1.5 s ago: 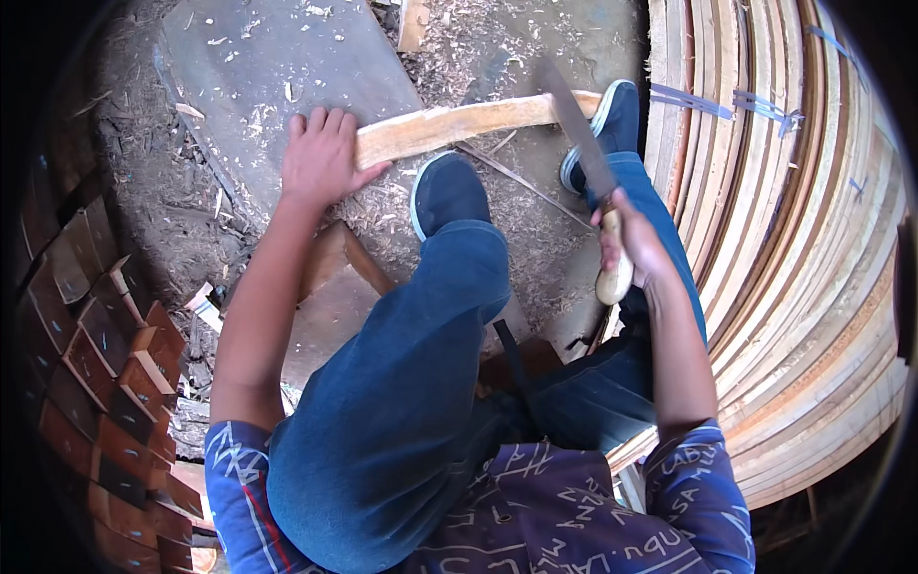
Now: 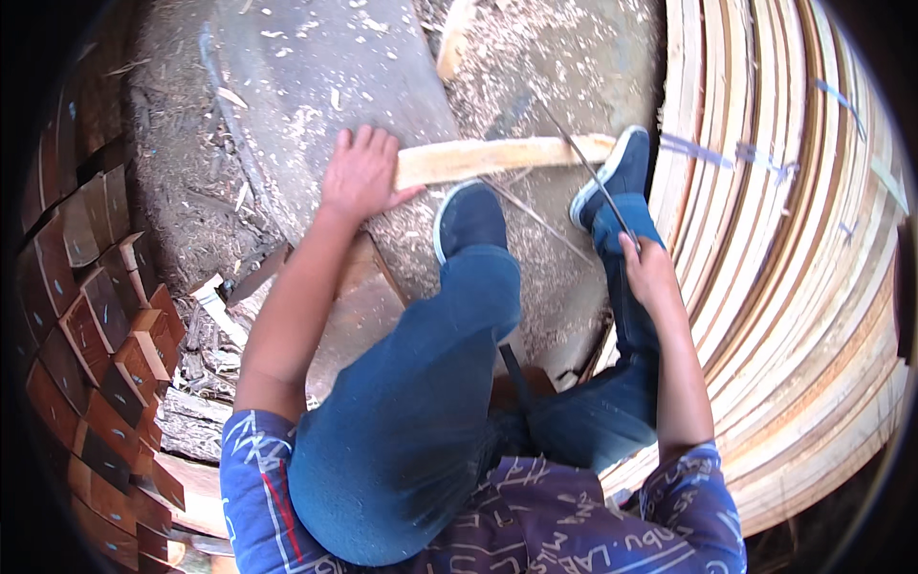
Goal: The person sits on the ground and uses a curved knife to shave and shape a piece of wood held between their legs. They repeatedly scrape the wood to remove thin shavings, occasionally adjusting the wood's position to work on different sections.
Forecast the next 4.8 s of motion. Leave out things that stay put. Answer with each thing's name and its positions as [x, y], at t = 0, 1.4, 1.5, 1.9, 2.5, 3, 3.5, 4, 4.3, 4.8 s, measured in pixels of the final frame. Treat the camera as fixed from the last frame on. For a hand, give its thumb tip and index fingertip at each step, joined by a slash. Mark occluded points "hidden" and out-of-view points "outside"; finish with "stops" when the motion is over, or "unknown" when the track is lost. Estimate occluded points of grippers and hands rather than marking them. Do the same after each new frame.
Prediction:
curved knife with wooden handle: [595, 178] [579, 144] [590, 185] [575, 145] [592, 162] [588, 155] [588, 153] [574, 154] [578, 168] [580, 171]
right hand: [624, 234]/[633, 246] [594, 207]/[607, 212] [612, 233]/[625, 242] [602, 203]/[612, 216] [618, 208]/[628, 229] [618, 210]/[621, 233] [607, 200]/[613, 226] [600, 202]/[602, 219] [598, 199]/[606, 216] [603, 205]/[611, 217]

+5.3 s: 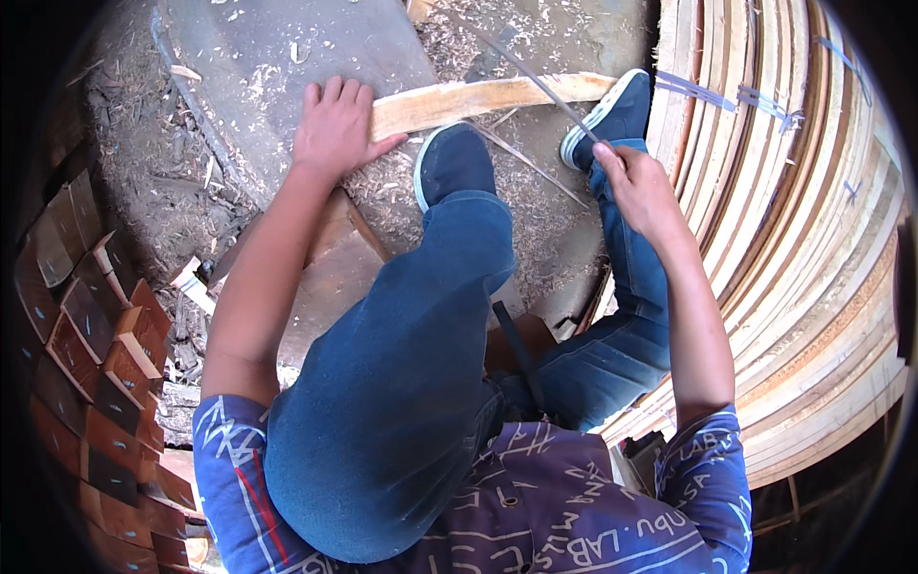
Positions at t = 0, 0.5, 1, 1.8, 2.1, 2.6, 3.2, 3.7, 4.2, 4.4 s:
curved knife with wooden handle: [565, 108] [590, 105] [589, 110] [599, 126] [592, 104] [609, 124] [682, 118] [695, 104] [697, 98] [632, 134]
curved pale wood strip: [468, 99] [469, 98] [472, 98] [489, 102] [474, 95] stops
right hand: [600, 150]/[609, 171] [614, 142]/[620, 167] [609, 142]/[615, 164] [623, 162]/[627, 181] [619, 151]/[623, 177] [614, 178]/[611, 189] [674, 162]/[659, 174] [682, 150]/[663, 165] [691, 133]/[671, 148] [650, 163]/[641, 187]

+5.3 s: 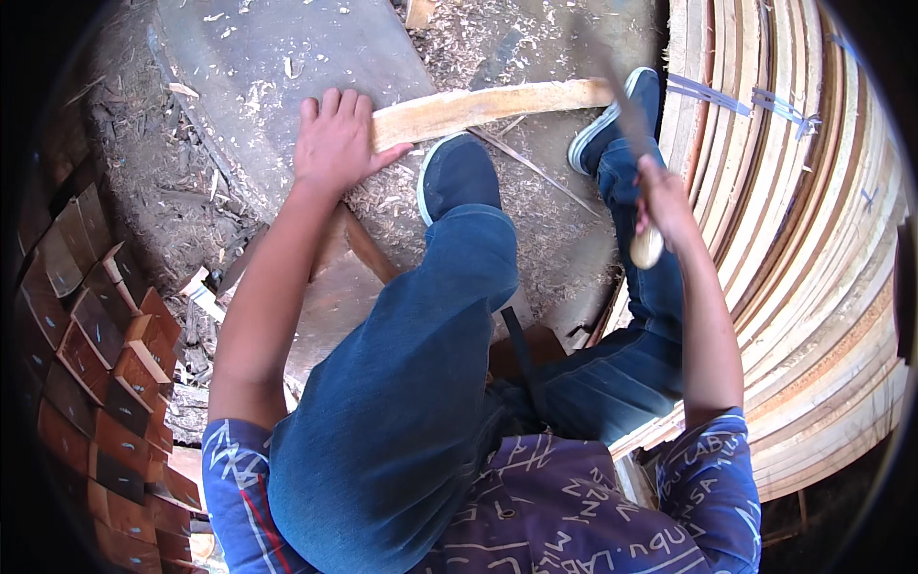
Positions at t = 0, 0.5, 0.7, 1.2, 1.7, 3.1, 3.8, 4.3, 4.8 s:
curved knife with wooden handle: [633, 129] [618, 134] [657, 112] [642, 107] [632, 104] [636, 125] [603, 96] [598, 97] [624, 83]
right hand: [649, 151]/[639, 179] [654, 153]/[644, 183] [681, 138]/[669, 169] [671, 143]/[663, 174] [659, 147]/[651, 179] [660, 170]/[662, 200] [630, 159]/[651, 167] [617, 154]/[638, 157] [636, 148]/[650, 159]

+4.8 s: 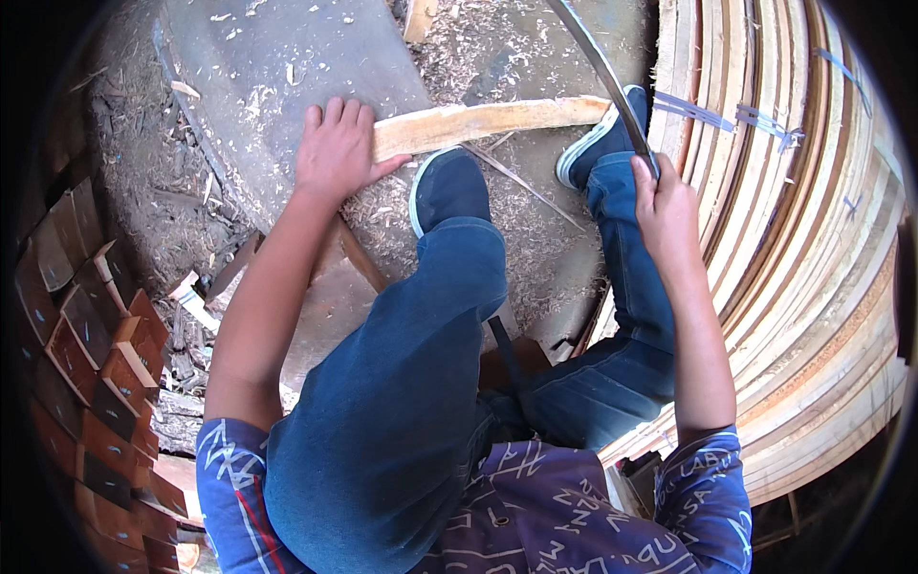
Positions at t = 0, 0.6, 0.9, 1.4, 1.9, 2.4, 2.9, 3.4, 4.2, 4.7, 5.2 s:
curved knife with wooden handle: [622, 105] [597, 146] [619, 111] [602, 112] [604, 112] [605, 115] [602, 136] [590, 129] [597, 145] [600, 137] [646, 145]
right hand: [631, 167]/[643, 178] [616, 197]/[629, 208] [632, 166]/[643, 179] [616, 168]/[628, 177] [618, 165]/[629, 175] [627, 173]/[636, 181] [622, 186]/[636, 196] [608, 172]/[621, 184] [610, 185]/[626, 194] [613, 182]/[628, 190] [654, 199]/[652, 216]

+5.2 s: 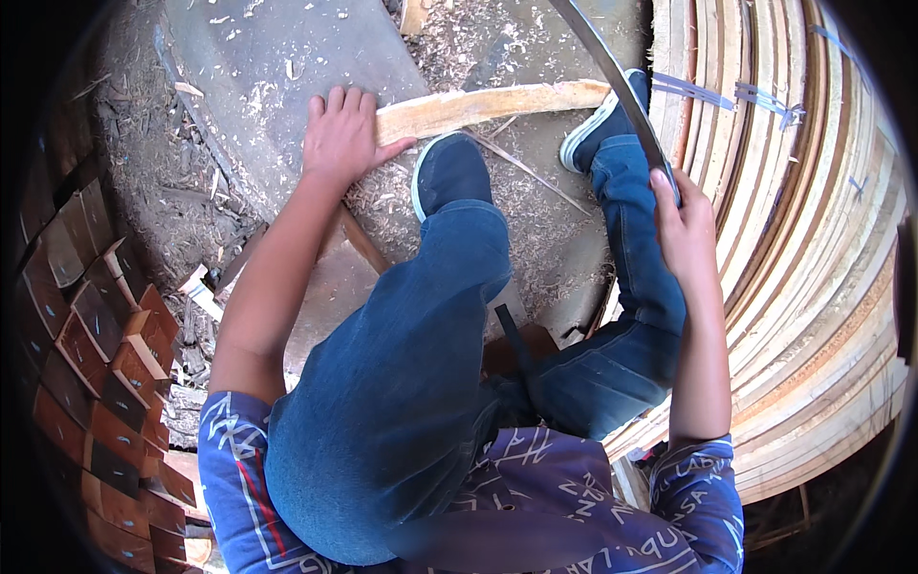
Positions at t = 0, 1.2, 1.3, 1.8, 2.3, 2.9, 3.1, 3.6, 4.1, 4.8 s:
curved knife with wooden handle: [638, 122] [605, 160] [603, 148] [684, 101] [667, 99] [686, 89] [605, 128] [597, 138] [595, 134] [606, 92]
curved pale wood strip: [470, 106] [489, 100] [486, 100] [469, 108] [463, 109] [462, 110] [470, 110] [464, 111] [469, 108] [458, 110]
left hand: [413, 139]/[364, 106] [382, 175]/[398, 124] [399, 169]/[414, 121] [407, 147]/[429, 112] [401, 143]/[431, 111] [408, 137]/[438, 106] [414, 137]/[442, 106] [420, 133]/[444, 101] [426, 136]/[446, 103] [415, 140]/[435, 106]
right hand: [649, 175]/[649, 194] [611, 193]/[593, 215] [613, 185]/[596, 208] [701, 142]/[678, 166] [692, 138]/[671, 166] [686, 126]/[663, 149] [625, 159]/[624, 192] [627, 184]/[642, 196] [617, 181]/[631, 188] [633, 131]/[647, 159]

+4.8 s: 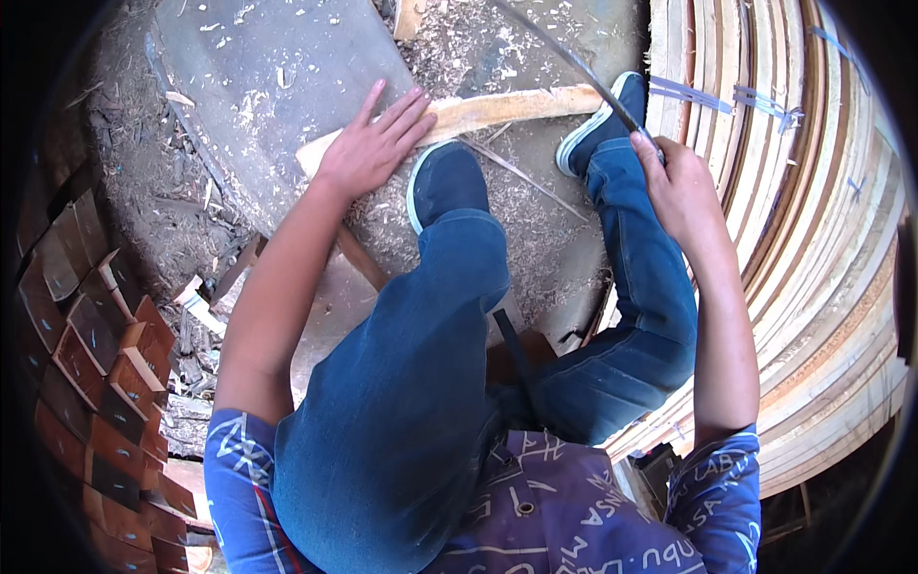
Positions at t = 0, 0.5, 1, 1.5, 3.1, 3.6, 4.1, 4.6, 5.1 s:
curved knife with wooden handle: [608, 98] [601, 106] [601, 99] [618, 91] [647, 86] [636, 86] [650, 87] [636, 90] [635, 96]
right hand: [637, 138]/[650, 166] [641, 150]/[655, 182] [643, 145]/[653, 169] [657, 129]/[666, 164] [666, 138]/[665, 167] [653, 138]/[658, 165] [661, 139]/[660, 166] [650, 147]/[652, 168] [653, 154]/[656, 170]

